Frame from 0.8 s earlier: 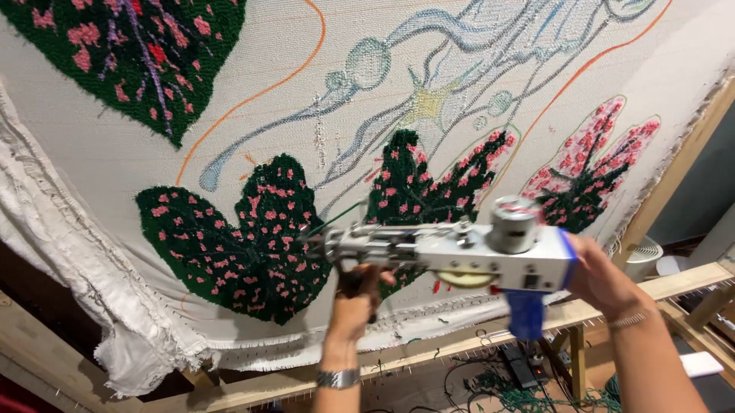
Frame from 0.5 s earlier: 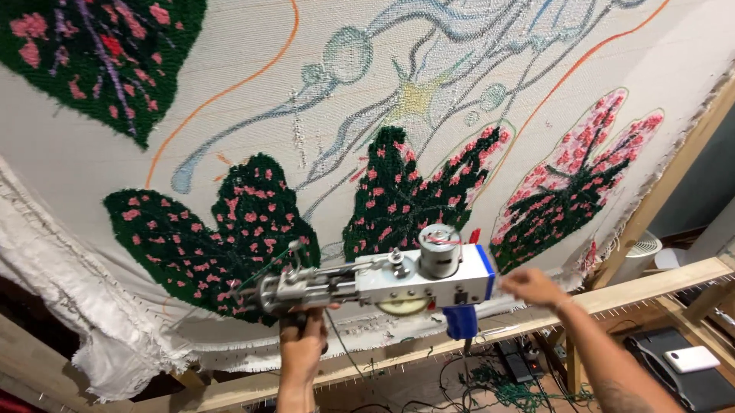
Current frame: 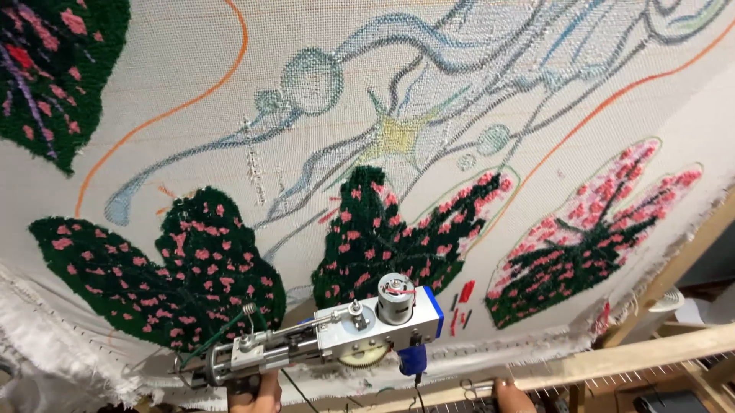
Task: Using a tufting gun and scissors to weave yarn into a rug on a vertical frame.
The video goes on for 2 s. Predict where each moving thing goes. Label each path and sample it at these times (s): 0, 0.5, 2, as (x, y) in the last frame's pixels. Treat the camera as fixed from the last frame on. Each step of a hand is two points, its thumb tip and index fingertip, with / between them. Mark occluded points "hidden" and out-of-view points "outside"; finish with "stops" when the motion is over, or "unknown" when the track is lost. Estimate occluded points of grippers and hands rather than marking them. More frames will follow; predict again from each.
silver and blue tufting gun: (339, 335) (346, 343) (401, 334)
small metal scissors: (475, 390) (482, 385) (439, 173)
left hand: (277, 358)/(273, 353) (281, 374)/(269, 361) (328, 363)/(314, 353)
right hand: (500, 389)/(496, 378) (495, 391)/(495, 385) (393, 180)/(388, 172)

